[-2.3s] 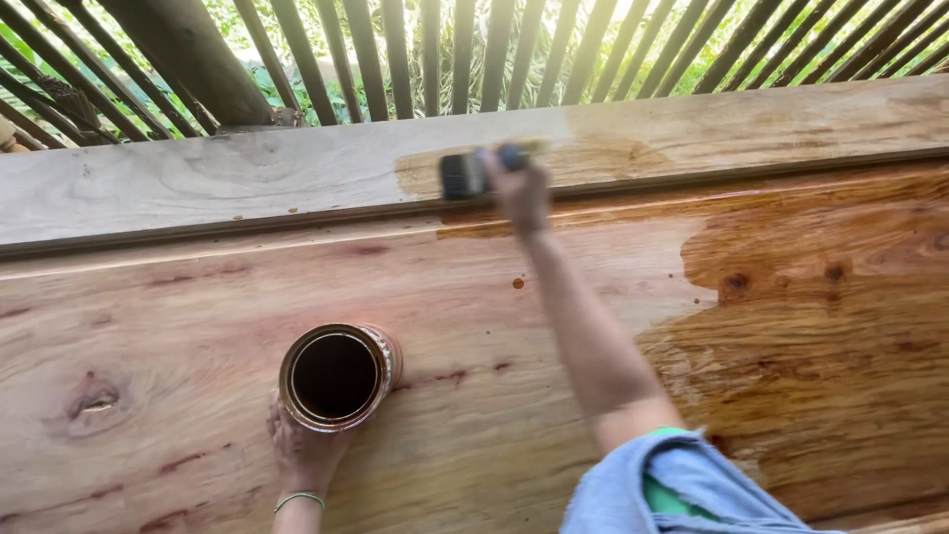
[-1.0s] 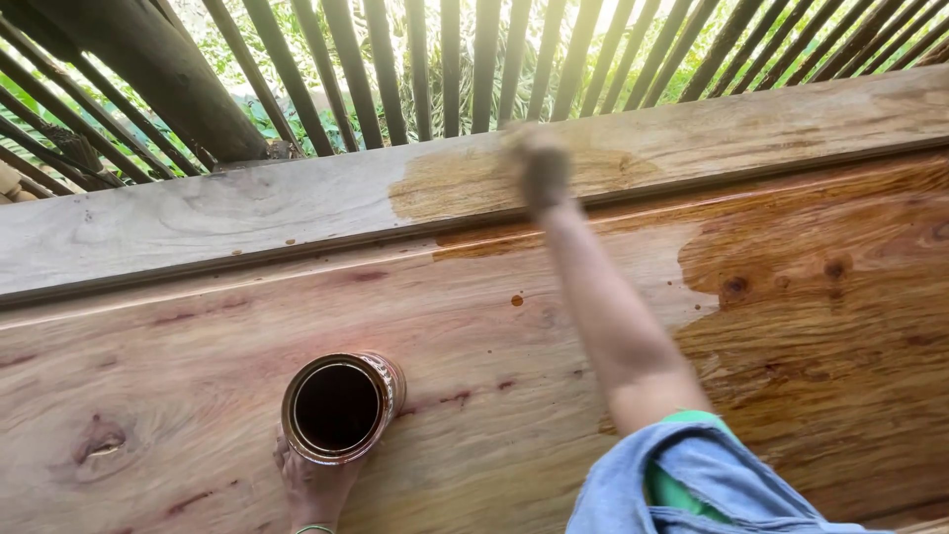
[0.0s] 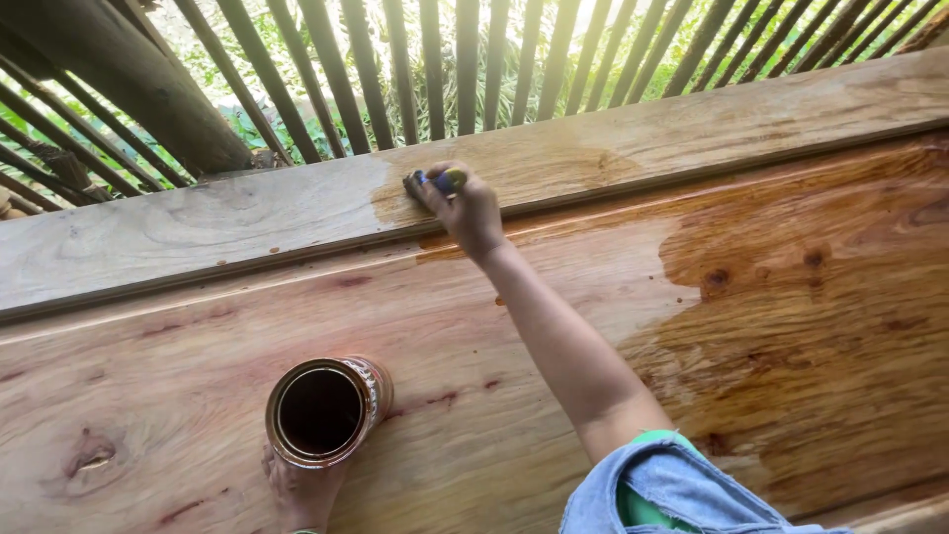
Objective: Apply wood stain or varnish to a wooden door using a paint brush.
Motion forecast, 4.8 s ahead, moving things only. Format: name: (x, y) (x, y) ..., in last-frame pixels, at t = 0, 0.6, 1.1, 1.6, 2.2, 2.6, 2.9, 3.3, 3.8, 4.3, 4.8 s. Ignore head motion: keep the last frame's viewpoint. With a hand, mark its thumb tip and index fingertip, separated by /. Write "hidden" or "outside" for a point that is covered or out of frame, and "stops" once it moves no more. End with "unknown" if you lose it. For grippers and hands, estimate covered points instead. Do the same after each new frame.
blue-handled paint brush: (434, 182) (518, 185) (642, 102) (423, 156) (526, 216) (453, 225) (561, 209) (491, 233) (401, 256) (679, 195) (784, 157)
open can of wood stain: (325, 411) (319, 412) (324, 406) (329, 401) (342, 399) (349, 397) (365, 397) (360, 388) (329, 378) (320, 384) (308, 398)
left hand: (353, 448)/(284, 415) (354, 437)/(296, 435) unknown
right hand: (434, 183)/(437, 173) (498, 198)/(497, 193) (636, 83)/(642, 91) (406, 153)/(412, 148) (509, 214)/(514, 219) (454, 213)/(460, 209) (554, 197)/(564, 200) (479, 230)/(495, 230) (391, 249)/(405, 239) (676, 185)/(684, 181) (769, 158)/(777, 159)

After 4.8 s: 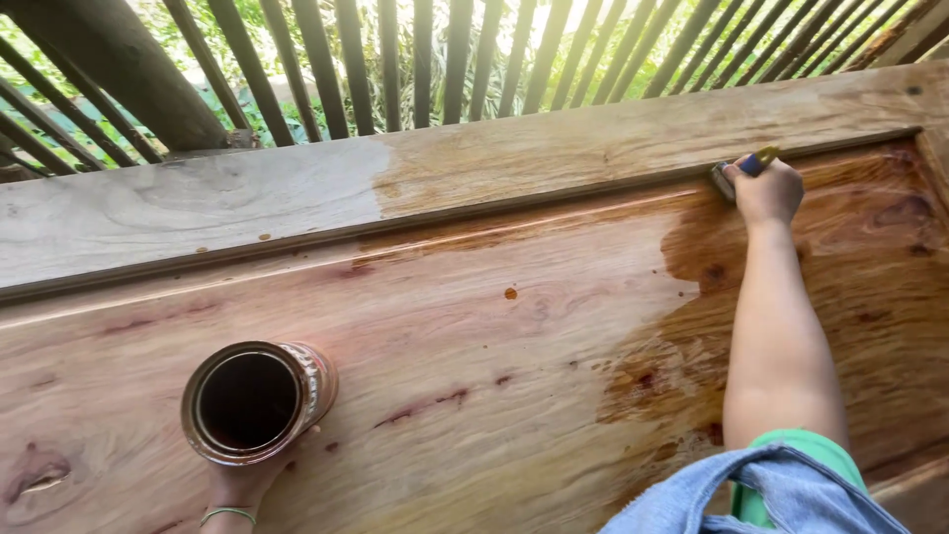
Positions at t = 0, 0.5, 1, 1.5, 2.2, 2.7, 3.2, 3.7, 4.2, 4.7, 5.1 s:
blue-handled paint brush: (743, 168) (510, 197) (252, 305) (100, 427) (31, 368) (300, 217) (254, 247) (397, 147) (235, 113) (490, 112) (239, 138)
open can of wood stain: (255, 400) (272, 387) (266, 388) (196, 381) (131, 370) (140, 375) (129, 376) (115, 367) (178, 345) (167, 347) (136, 359)
left hand: (312, 436)/(258, 388) (318, 433)/(251, 374) (289, 447)/(218, 370) (235, 443)/(147, 373) (186, 426)/(63, 369) (197, 421)/(69, 377) (187, 420)/(78, 386) (179, 420)/(68, 382) (135, 434)/(36, 400) (194, 402)/(98, 366) (202, 408)/(105, 365)
right hand: (729, 167)/(737, 169) (490, 186)/(504, 183) (224, 280)/(252, 267) (79, 442)/(94, 420) outside/(15, 354) (299, 202)/(315, 200) (247, 251)/(243, 255) (372, 121)/(395, 141) (209, 100)/(236, 103) (473, 77)/(488, 89) (235, 112)/(252, 113)

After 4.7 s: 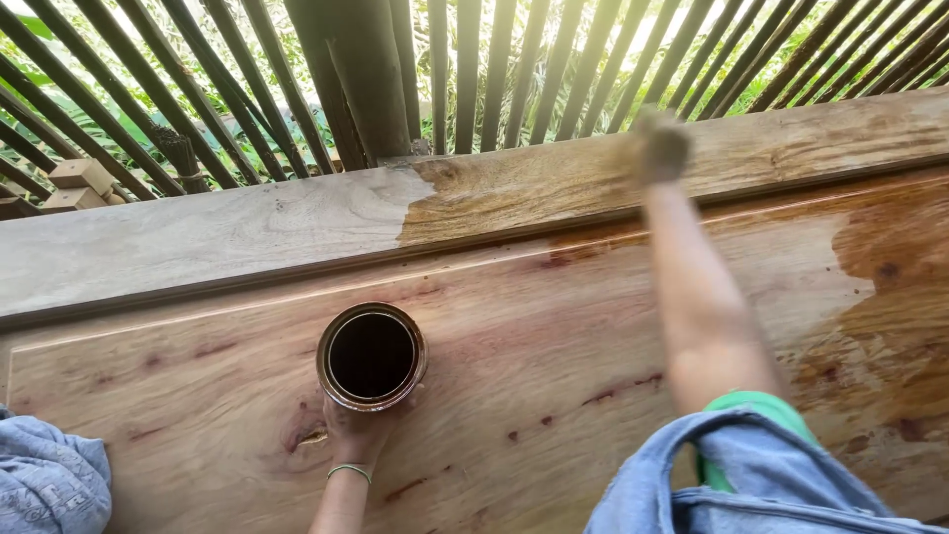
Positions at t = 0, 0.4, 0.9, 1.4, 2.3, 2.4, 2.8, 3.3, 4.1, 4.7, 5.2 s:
blue-handled paint brush: (649, 141) (442, 173) (634, 232) (553, 269) (634, 224) (646, 211) (474, 251) (788, 214) (489, 266) (374, 421) (264, 440)
open can of wood stain: (371, 357) (360, 367) (364, 383) (362, 384) (370, 366) (374, 365) (359, 376) (343, 391) (351, 373) (360, 412) (298, 403)
left hand: (395, 407)/(320, 373) (412, 412)/(338, 372) (414, 418)/(337, 375) (422, 417)/(342, 383) (406, 421)/(333, 379) (405, 421)/(331, 380) (416, 417)/(335, 378) (402, 424)/(326, 382) (407, 421)/(323, 386) (381, 473)/(311, 411) (330, 462)/(254, 403)
right hand: (636, 110)/(649, 120) (446, 151)/(452, 151) (618, 206)/(638, 200) (557, 271)/(562, 273) (623, 239)/(629, 224) (622, 223)/(649, 211) (464, 245)/(474, 230) (781, 201)/(786, 202) (478, 259)/(495, 253) (362, 405)/(383, 397) (252, 454)/(262, 438)

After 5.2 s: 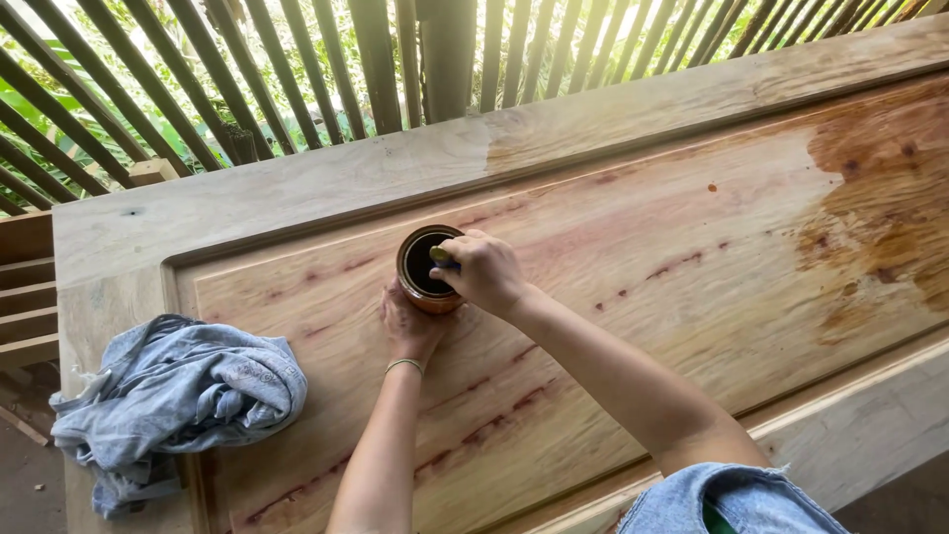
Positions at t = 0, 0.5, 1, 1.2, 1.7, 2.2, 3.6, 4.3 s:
blue-handled paint brush: (442, 260) (389, 206) (370, 219) (356, 259) (438, 155) (489, 112) (574, 149) (497, 178)
open can of wood stain: (433, 268) (381, 260) (369, 266) (360, 263) (370, 268) (371, 271) (377, 273) (361, 352)
left hand: (464, 313)/(397, 272) (417, 301)/(344, 265) (409, 304)/(329, 277) (408, 299)/(326, 278) (413, 301)/(325, 269) (412, 304)/(330, 269) (406, 316)/(341, 279) (389, 386)/(318, 342)
right hand: (432, 274)/(442, 255) (371, 207)/(381, 194) (368, 220)/(377, 218) (364, 256)/(363, 253) (441, 135)/(455, 134) (476, 106)/(487, 100) (560, 141)/(573, 148) (498, 170)/(505, 168)

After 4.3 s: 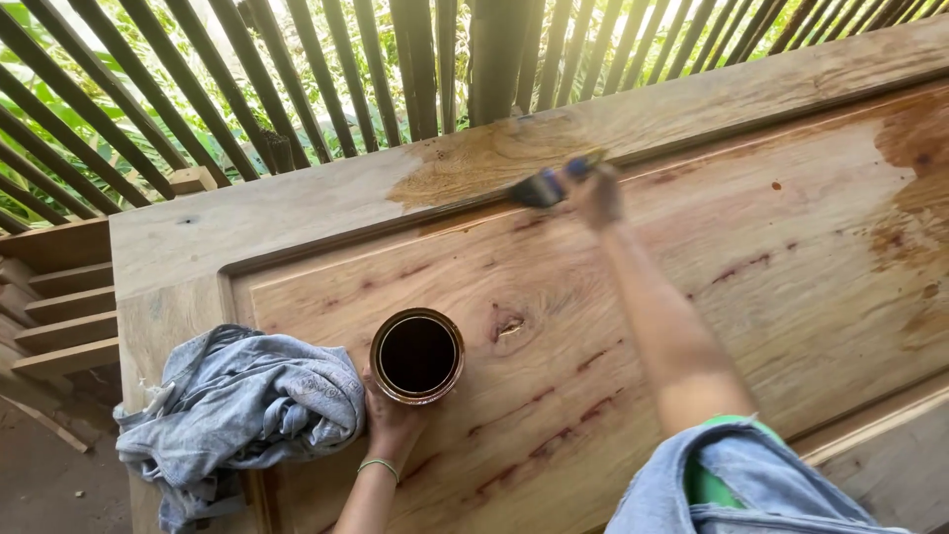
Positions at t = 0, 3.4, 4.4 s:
blue-handled paint brush: (556, 179) (517, 167) (344, 225)
left hand: (449, 390)/(381, 345) (388, 444)/(364, 423) (356, 217)/(344, 218)
right hand: (557, 172)/(564, 170) (508, 166)/(510, 155) (513, 227)/(530, 197)

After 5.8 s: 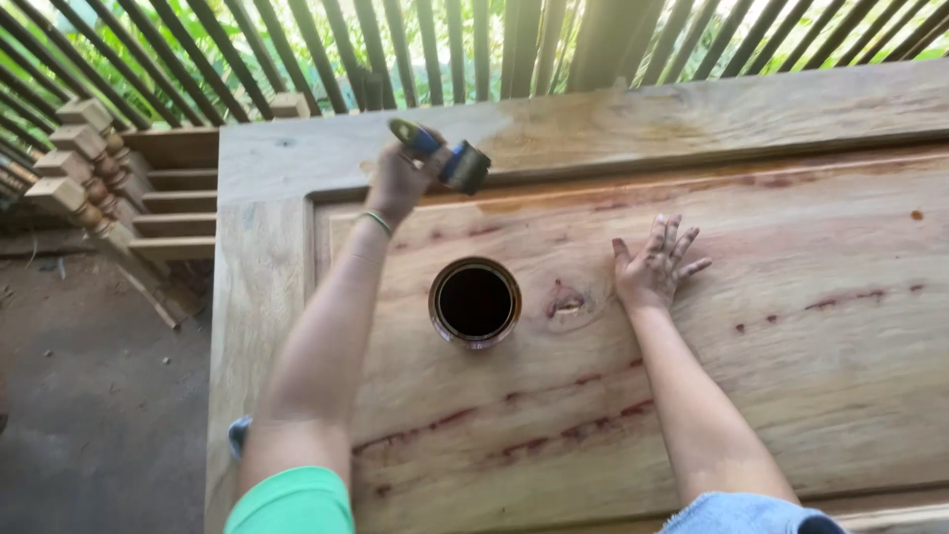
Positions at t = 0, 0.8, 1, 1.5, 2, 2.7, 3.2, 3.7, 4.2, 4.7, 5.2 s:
blue-handled paint brush: (442, 157) (479, 291) (478, 290) (451, 292) (442, 291) (390, 185) (333, 149) (466, 125) (364, 111) (319, 115) (166, 132)
left hand: (451, 151)/(447, 140) (478, 306)/(471, 294) (484, 301)/(476, 290) (458, 296)/(455, 289) (448, 293)/(445, 292) (375, 174)/(367, 179) (325, 137)/(313, 138) (471, 124)/(473, 117) (365, 99)/(348, 93) (323, 123)/(320, 109) (159, 117)/(150, 115)
right hand: (612, 240)/(661, 217) (607, 239)/(655, 218) (607, 240)/(655, 219) (609, 240)/(656, 219) (610, 240)/(656, 218) (613, 238)/(661, 217) (614, 242)/(665, 221) (620, 244)/(673, 223) (624, 249)/(677, 227) stops

